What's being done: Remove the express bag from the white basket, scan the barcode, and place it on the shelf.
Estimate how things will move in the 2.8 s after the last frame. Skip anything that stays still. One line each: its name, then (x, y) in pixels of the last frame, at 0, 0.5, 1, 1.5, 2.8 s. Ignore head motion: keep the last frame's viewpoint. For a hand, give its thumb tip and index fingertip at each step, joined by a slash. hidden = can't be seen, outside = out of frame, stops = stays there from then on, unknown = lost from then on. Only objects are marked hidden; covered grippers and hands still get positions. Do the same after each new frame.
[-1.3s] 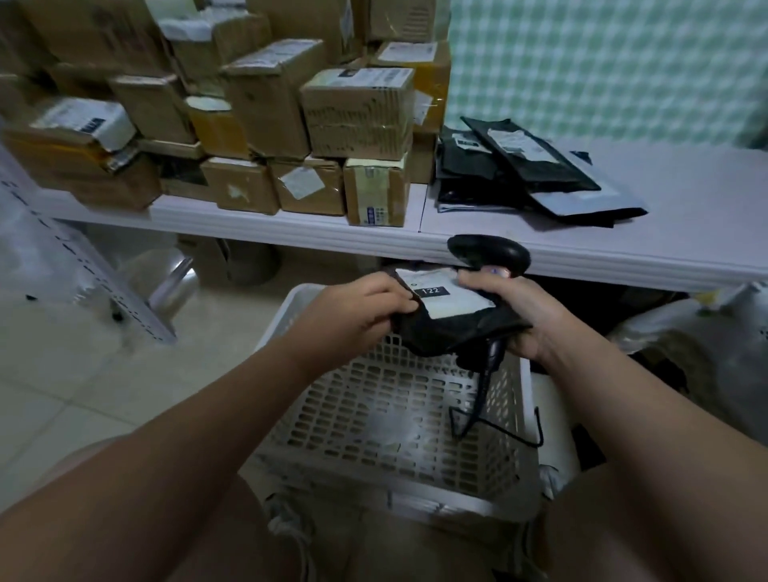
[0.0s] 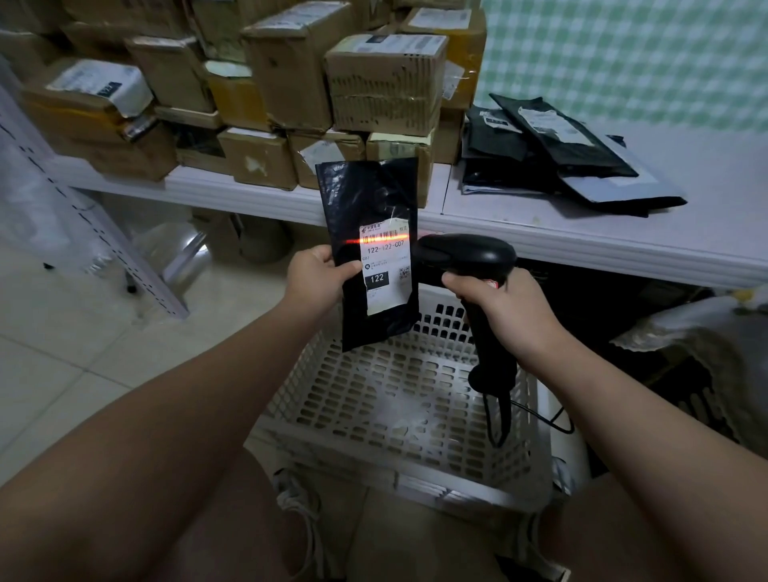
black express bag with white label: (373, 253) (370, 254) (361, 255) (388, 251) (527, 120)
black handheld barcode scanner: (480, 294) (480, 295) (480, 295) (484, 285) (615, 212)
left hand: (360, 264)/(359, 254) (358, 265)/(357, 254) (347, 264)/(344, 256) (368, 266)/(368, 252) (492, 146)/(482, 157)
right hand: (441, 274)/(450, 289) (442, 279)/(444, 284) (442, 281)/(447, 286) (446, 279)/(447, 272) (596, 200)/(619, 202)

